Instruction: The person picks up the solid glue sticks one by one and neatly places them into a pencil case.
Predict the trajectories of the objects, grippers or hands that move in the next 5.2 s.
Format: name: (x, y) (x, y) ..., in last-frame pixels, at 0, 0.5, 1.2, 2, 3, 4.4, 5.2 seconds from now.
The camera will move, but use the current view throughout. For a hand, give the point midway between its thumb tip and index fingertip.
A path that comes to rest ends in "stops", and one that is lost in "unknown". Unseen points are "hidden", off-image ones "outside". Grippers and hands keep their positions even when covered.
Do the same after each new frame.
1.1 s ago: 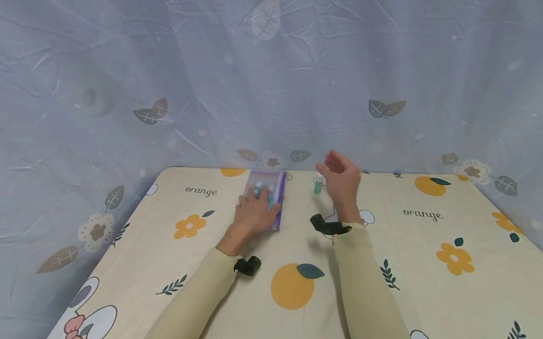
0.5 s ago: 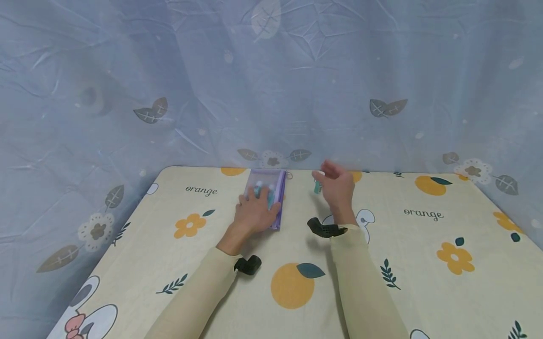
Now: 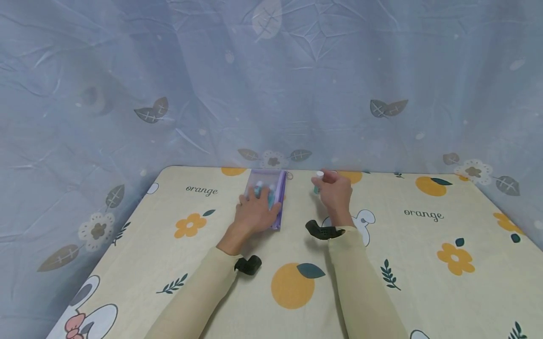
green glue stick with white cap: (318, 183) (318, 182) (312, 182) (299, 184) (285, 186) (285, 191) hidden
right hand: (317, 173) (315, 179) (310, 179) (296, 182) (284, 185) (282, 191) (277, 197)

